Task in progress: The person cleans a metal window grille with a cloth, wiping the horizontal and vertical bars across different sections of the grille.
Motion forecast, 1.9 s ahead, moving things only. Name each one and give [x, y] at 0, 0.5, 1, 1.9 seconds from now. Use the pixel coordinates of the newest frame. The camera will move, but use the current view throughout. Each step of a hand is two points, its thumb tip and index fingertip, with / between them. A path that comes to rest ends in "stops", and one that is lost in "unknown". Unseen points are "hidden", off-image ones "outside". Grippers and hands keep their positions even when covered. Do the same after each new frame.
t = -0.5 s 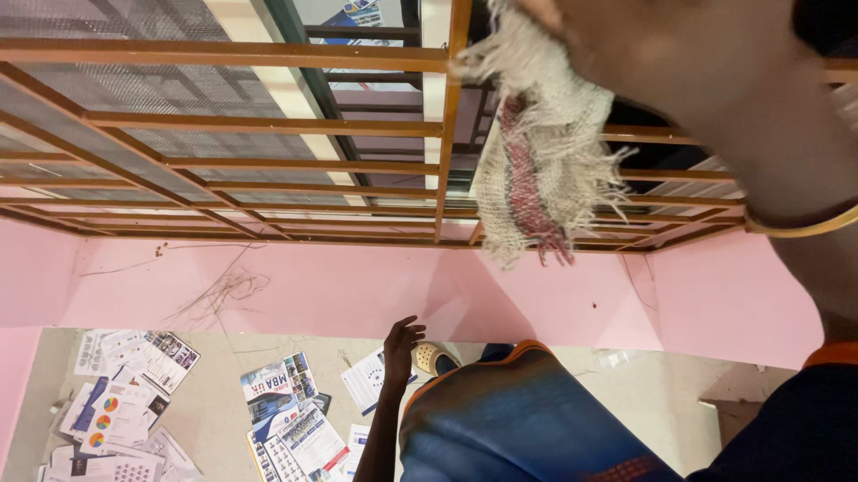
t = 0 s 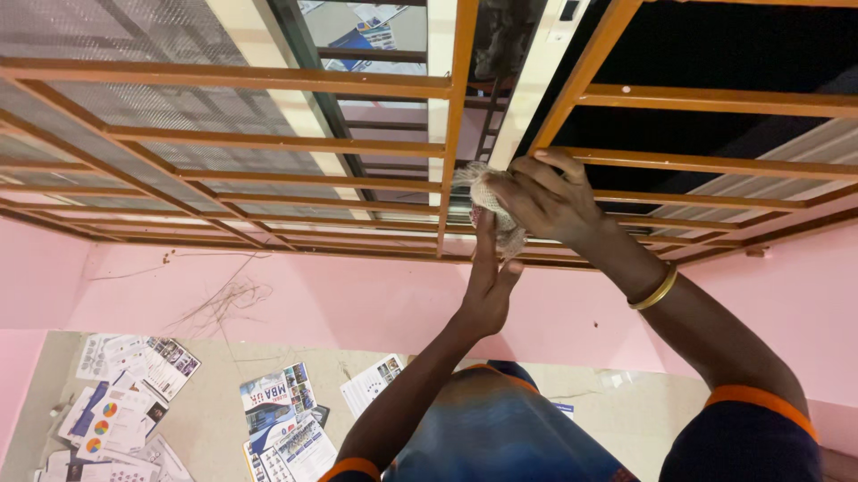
off-white frayed cloth with red stripe: [493, 204] [577, 132] [646, 14] [493, 322]
left hand: [516, 259]/[486, 209] [575, 105]/[578, 63] outside [448, 290]/[471, 277]
right hand: [485, 186]/[489, 176] [657, 128]/[664, 119] [656, 120]/[653, 136] [652, 127]/[640, 122]

